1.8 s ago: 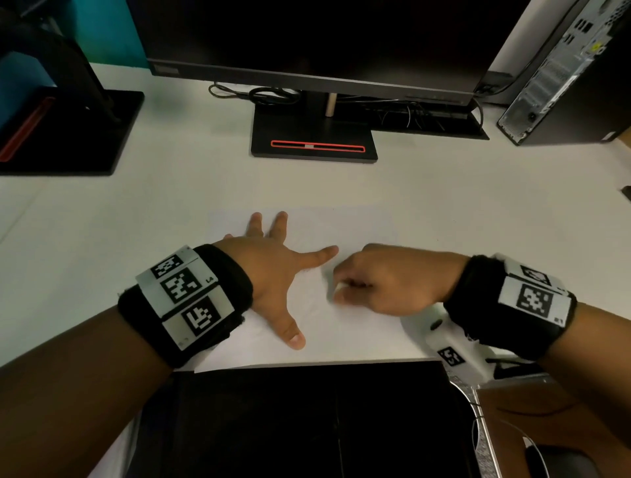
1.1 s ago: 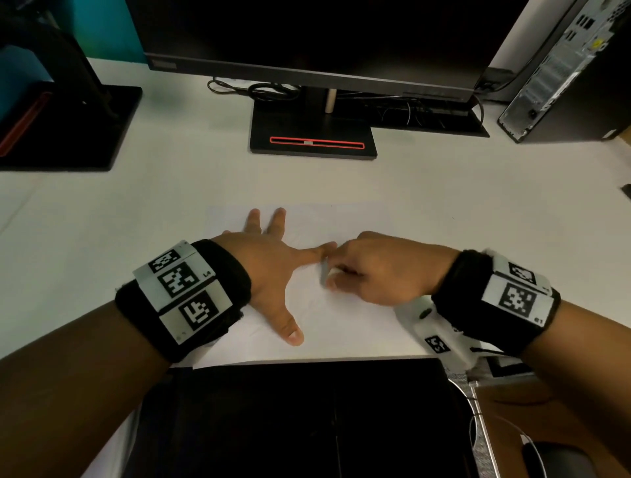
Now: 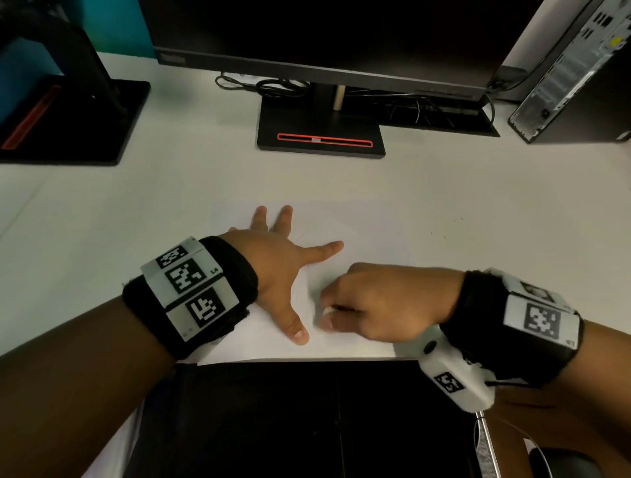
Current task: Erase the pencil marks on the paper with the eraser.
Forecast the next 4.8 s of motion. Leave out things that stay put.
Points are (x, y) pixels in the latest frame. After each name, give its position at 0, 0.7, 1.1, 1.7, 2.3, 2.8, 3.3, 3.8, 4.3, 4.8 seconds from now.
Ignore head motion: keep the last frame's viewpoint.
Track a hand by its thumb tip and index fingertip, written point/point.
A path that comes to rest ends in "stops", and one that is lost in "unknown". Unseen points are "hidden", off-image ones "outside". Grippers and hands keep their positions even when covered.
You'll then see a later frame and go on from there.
small white eraser: (327, 310) (350, 296) (345, 316) (336, 325) (323, 331) (329, 285) (306, 320) (314, 287) (307, 305) (328, 274)
left hand: (302, 344)/(338, 239) (303, 345)/(337, 238) (305, 343)/(338, 238) (302, 349)/(336, 239) (302, 350)/(337, 238) (301, 350)/(337, 237) (294, 354)/(337, 237) stops
right hand: (320, 311)/(350, 323) (340, 301)/(371, 311) (336, 319)/(367, 328) (330, 327)/(358, 335) (316, 333)/(339, 343) (320, 290)/(346, 305) (299, 323)/(312, 341) (307, 290)/(321, 305) (305, 306)/(324, 318) (324, 277)/(342, 294)

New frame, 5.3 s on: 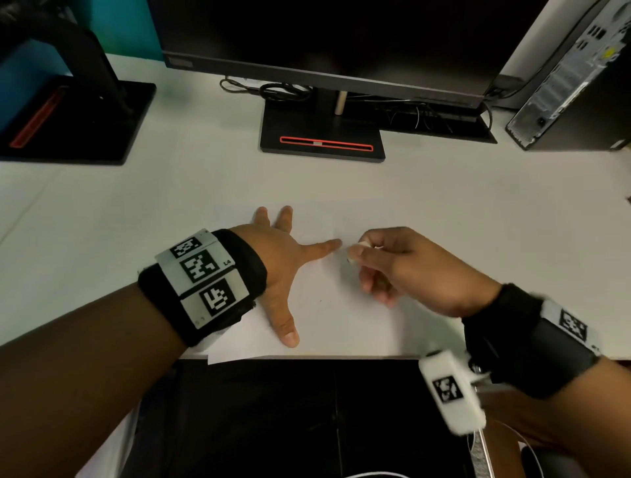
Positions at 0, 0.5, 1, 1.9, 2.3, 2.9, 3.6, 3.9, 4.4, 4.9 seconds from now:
small white eraser: (361, 246) (441, 229) (472, 229) (411, 207) (331, 254) (376, 192) (416, 178) (415, 216) (405, 198) (343, 283)
left hand: (287, 346)/(335, 236) (276, 341)/(324, 224) (280, 343)/(298, 221) (278, 359)/(291, 229) (276, 353)/(282, 229) (274, 357)/(283, 227) (275, 355)/(272, 230) (276, 355)/(274, 229) (277, 355)/(275, 229) (283, 339)/(307, 234)
right hand: (351, 251)/(365, 272) (436, 227)/(431, 233) (469, 228)/(467, 233) (407, 210)/(390, 214) (332, 249)/(306, 279) (378, 195)/(371, 200) (413, 179)/(409, 186) (415, 215)/(406, 222) (406, 199)/(395, 207) (339, 286)/(364, 301)

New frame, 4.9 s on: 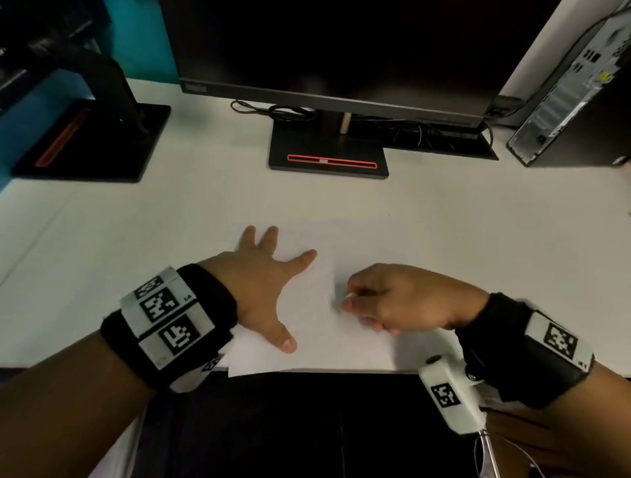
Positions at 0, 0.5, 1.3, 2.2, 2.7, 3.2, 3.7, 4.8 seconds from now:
small white eraser: (348, 298) (350, 266) (342, 282) (329, 285) (336, 256) hidden hidden hidden
left hand: (290, 353)/(313, 249) (293, 355)/(319, 253) (291, 357)/(319, 254) (292, 357)/(320, 255) (292, 357)/(318, 255) (292, 358)/(318, 256) (289, 360)/(308, 245) (289, 358)/(296, 244)
right hand: (345, 300)/(369, 316) (343, 269)/(365, 286) (337, 283)/(365, 297) (325, 288)/(351, 297) (328, 263)/(350, 273) (321, 274)/(346, 287) (328, 250)/(355, 263) (327, 254)/(353, 266)

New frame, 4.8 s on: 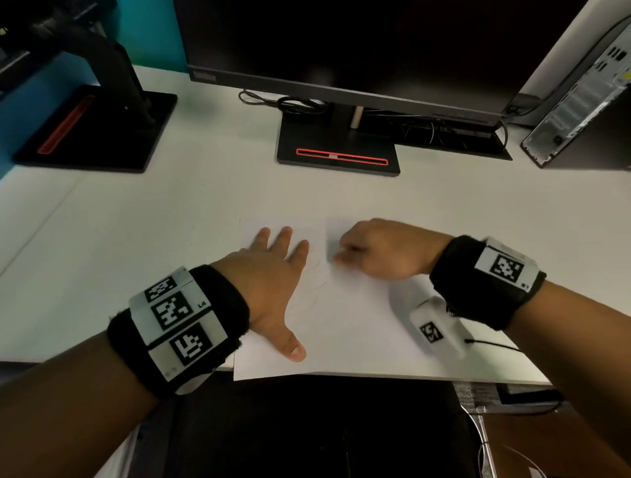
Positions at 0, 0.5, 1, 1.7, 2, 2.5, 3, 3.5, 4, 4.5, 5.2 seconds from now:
right hand: (337, 253)/(363, 266) (338, 235)/(368, 249) (325, 250)/(353, 264) (324, 240)/(351, 254) (324, 241)/(352, 254) (326, 224)/(353, 238) (325, 225)/(352, 241) (318, 258)/(346, 270) (337, 241)/(366, 256) (337, 274)/(370, 284) (334, 282)/(367, 294)

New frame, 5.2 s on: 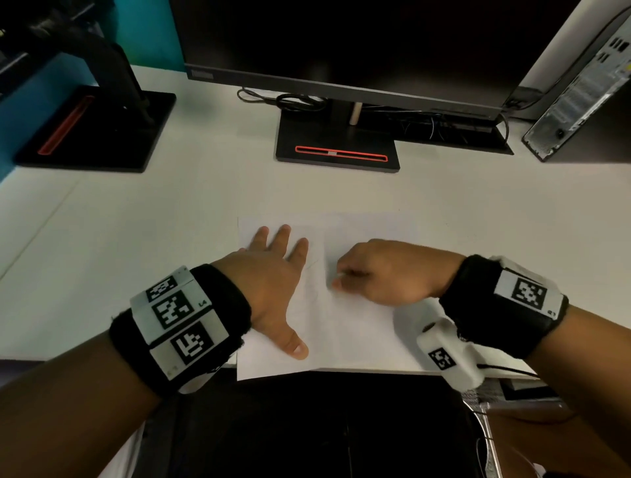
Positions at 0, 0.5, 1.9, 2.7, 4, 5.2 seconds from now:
small white eraser: (340, 276) (341, 256) (329, 256) (328, 316) (325, 309) (424, 224)
white sheet of paper: (332, 291) (332, 291) (332, 291) (332, 291) (340, 274) (357, 303)
left hand: (299, 357)/(302, 239) (298, 358)/(302, 240) (299, 357)/(303, 240) (302, 362)/(319, 248) (290, 349)/(312, 232) (304, 362)/(323, 243)
right hand: (333, 279)/(366, 290) (333, 261)/(358, 274) (318, 260)/(347, 275) (321, 318)/(354, 328) (323, 303)/(313, 329) (423, 223)/(416, 228)

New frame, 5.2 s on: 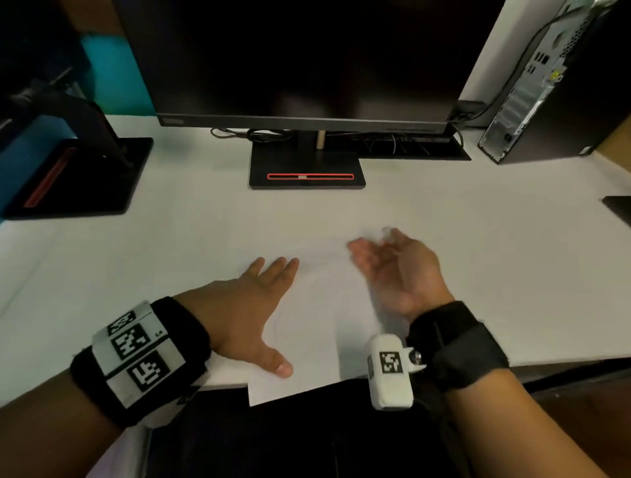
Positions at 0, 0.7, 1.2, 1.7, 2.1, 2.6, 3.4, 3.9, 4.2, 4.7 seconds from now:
small white eraser: (387, 234) (337, 233) (337, 241) hidden hidden hidden hidden hidden hidden hidden
left hand: (285, 375)/(297, 261) (295, 356)/(274, 253) (291, 356)/(290, 254) (292, 357)/(292, 256) (292, 358)/(292, 257) (293, 356)/(287, 255) stops
right hand: (387, 233)/(380, 238) (338, 234)/(330, 246) (338, 237)/(344, 251) (334, 248)/(356, 260) (338, 238)/(351, 259) (323, 247)/(337, 267) (316, 250)/(334, 267) (310, 252)/(328, 268) (311, 242)/(329, 260) (308, 243)/(325, 262)

